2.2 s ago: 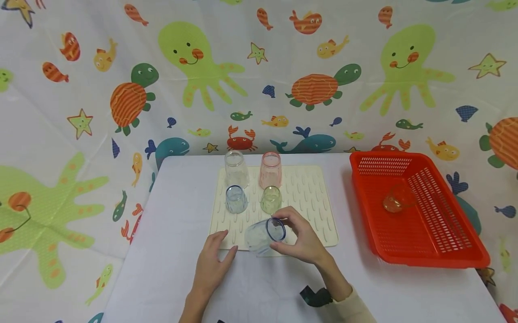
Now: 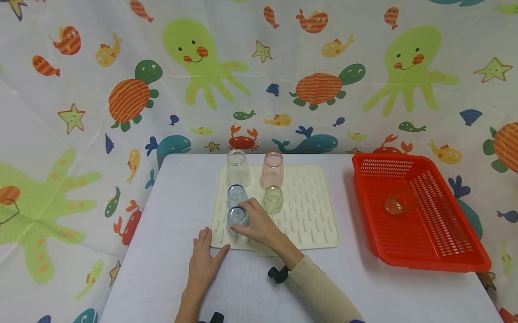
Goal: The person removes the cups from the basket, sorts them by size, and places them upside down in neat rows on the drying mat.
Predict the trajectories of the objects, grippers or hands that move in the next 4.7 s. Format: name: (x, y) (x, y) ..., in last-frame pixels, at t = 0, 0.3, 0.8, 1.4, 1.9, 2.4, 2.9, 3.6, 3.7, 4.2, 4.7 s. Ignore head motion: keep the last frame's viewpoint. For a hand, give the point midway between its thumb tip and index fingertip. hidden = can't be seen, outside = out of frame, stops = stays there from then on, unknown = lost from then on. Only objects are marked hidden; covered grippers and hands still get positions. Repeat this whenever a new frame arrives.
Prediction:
right hand: (229, 217) (229, 217) (233, 214) (239, 212) (245, 209) (248, 209) (267, 199) (304, 189) (310, 189) (357, 178) (391, 177)

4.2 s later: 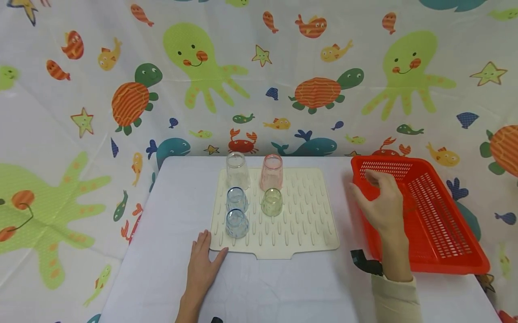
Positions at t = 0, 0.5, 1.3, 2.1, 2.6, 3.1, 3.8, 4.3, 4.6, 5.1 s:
large clear green cup: (399, 203) (399, 203) (399, 203) (399, 203) (399, 202) (408, 190) (402, 183) (375, 186) (357, 189) (336, 195)
right hand: (356, 179) (390, 179) (408, 194) (397, 207) (400, 206) (411, 187) (402, 179) (372, 183) (353, 189) (333, 197)

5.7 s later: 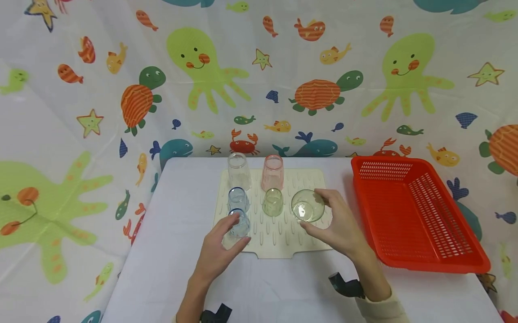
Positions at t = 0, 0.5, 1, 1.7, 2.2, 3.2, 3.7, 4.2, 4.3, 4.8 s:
large clear green cup: (307, 206) (290, 221) (285, 232) (282, 231) (276, 228) (288, 218) (281, 218) (277, 221) (276, 222) (274, 225)
left hand: (240, 226) (272, 225) (280, 234) (279, 234) (273, 230) (239, 232) (218, 241) stops
right hand: (304, 210) (288, 223) (280, 235) (274, 241) (272, 238) (286, 217) (276, 215) (270, 219) stops

